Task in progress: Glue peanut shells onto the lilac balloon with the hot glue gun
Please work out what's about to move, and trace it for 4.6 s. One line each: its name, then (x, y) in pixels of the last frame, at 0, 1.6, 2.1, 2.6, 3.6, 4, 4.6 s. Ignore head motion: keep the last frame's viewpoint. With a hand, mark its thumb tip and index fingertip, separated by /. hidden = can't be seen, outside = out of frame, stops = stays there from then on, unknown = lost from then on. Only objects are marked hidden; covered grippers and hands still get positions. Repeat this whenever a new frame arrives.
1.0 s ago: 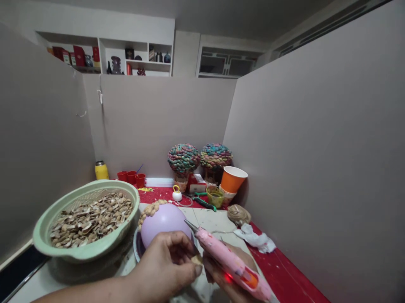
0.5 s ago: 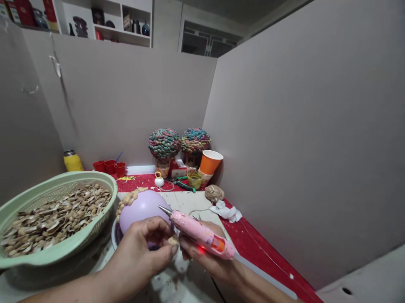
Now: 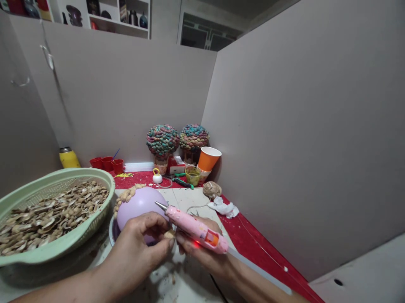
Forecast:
pink hot glue gun: (195, 229) hidden (198, 231) (194, 231) (194, 226) (197, 227) (208, 222)
left hand: (172, 237)/(172, 244) (172, 239)/(172, 244) (170, 242)/(171, 244) (170, 236)/(168, 240) (172, 236)/(173, 242) (174, 239)/(176, 243) (182, 238)/(175, 234)

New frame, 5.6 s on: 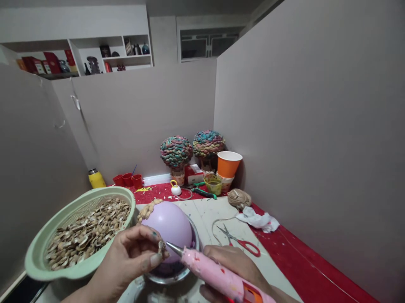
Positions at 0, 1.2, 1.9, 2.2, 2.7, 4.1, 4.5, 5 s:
pink hot glue gun: hidden (209, 278) (205, 269) (205, 269) (203, 267) (203, 275) stops
peanut shell: (161, 247) (161, 247) (159, 246) (158, 246) (157, 244) (159, 244) (157, 242) (156, 241)
left hand: (161, 257)/(158, 244) (160, 253)/(157, 245) (159, 255)/(155, 245) (156, 253)/(153, 244) (156, 248)/(152, 240) (160, 251)/(155, 244) (157, 249)/(152, 242) (156, 246)/(151, 239)

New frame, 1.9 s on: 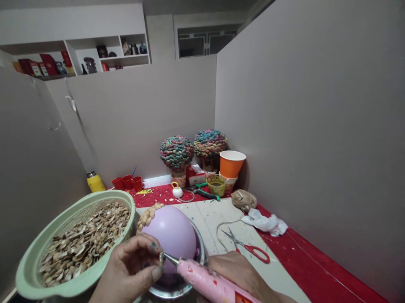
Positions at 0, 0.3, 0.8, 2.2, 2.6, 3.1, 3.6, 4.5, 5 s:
pink hot glue gun: (214, 286) (213, 283) (211, 281) (211, 291) (210, 291) (213, 292) (215, 289) (221, 280) (232, 243)
peanut shell: (161, 258) (160, 258) (159, 256) (161, 256) (159, 254) (157, 253) (155, 250) (151, 250) (113, 232)
left hand: (161, 269)/(157, 257) (159, 268)/(155, 255) (157, 263)/(154, 251) (162, 266)/(157, 255) (159, 263)/(154, 253) (158, 260)/(152, 251) (156, 256)/(151, 249) (150, 257)/(146, 247) (110, 239)/(105, 226)
right hand: (211, 293)/(225, 296) (191, 300)/(210, 296) outside/(200, 292) (189, 299)/outside outside outside/(207, 302) (198, 284)/(217, 298) (198, 273)/(214, 282) (246, 257)/(245, 248)

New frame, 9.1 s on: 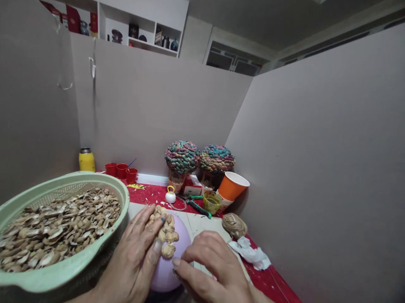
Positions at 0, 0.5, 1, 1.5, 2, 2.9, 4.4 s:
peanut shell: (168, 250) (166, 252) (166, 249) (166, 248) (166, 248) (167, 247) (160, 267)
right hand: (186, 268)/(174, 265) (181, 264)/(169, 257) (175, 260)/(169, 255) (174, 261)/(168, 255) (175, 257)/(170, 252) (177, 258)/(169, 254) (175, 266)/(183, 215)

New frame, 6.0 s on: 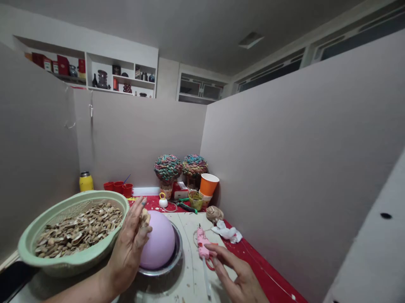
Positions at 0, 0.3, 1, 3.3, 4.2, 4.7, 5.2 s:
pink hot glue gun: (204, 243) (204, 243) (204, 243) (200, 215) (188, 222) (188, 221) (186, 217)
peanut shell: (157, 227) (157, 227) (157, 227) (157, 227) (148, 234) (148, 239) (153, 241)
right hand: (212, 258)/(205, 247) (203, 260)/(192, 243) (185, 264)/(177, 241) (182, 215)/(178, 215) (174, 222)/(173, 218) stops

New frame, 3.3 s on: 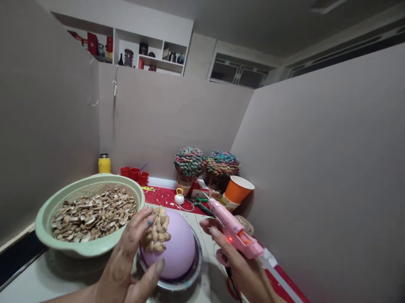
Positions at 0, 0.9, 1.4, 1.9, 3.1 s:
pink hot glue gun: (233, 229) (213, 231) (213, 230) (212, 225) (212, 224)
peanut shell: (158, 247) (162, 245) (162, 249) (167, 250) (176, 238)
left hand: (150, 258)/(150, 221) (158, 246)/(161, 212) (160, 263)/(148, 216) (155, 250)/(154, 218) (164, 254)/(161, 215)
right hand: (209, 224)/(201, 220) (196, 228)/(192, 221) (197, 229)/(192, 221) (197, 227)/(191, 224) (201, 223)/(191, 217)

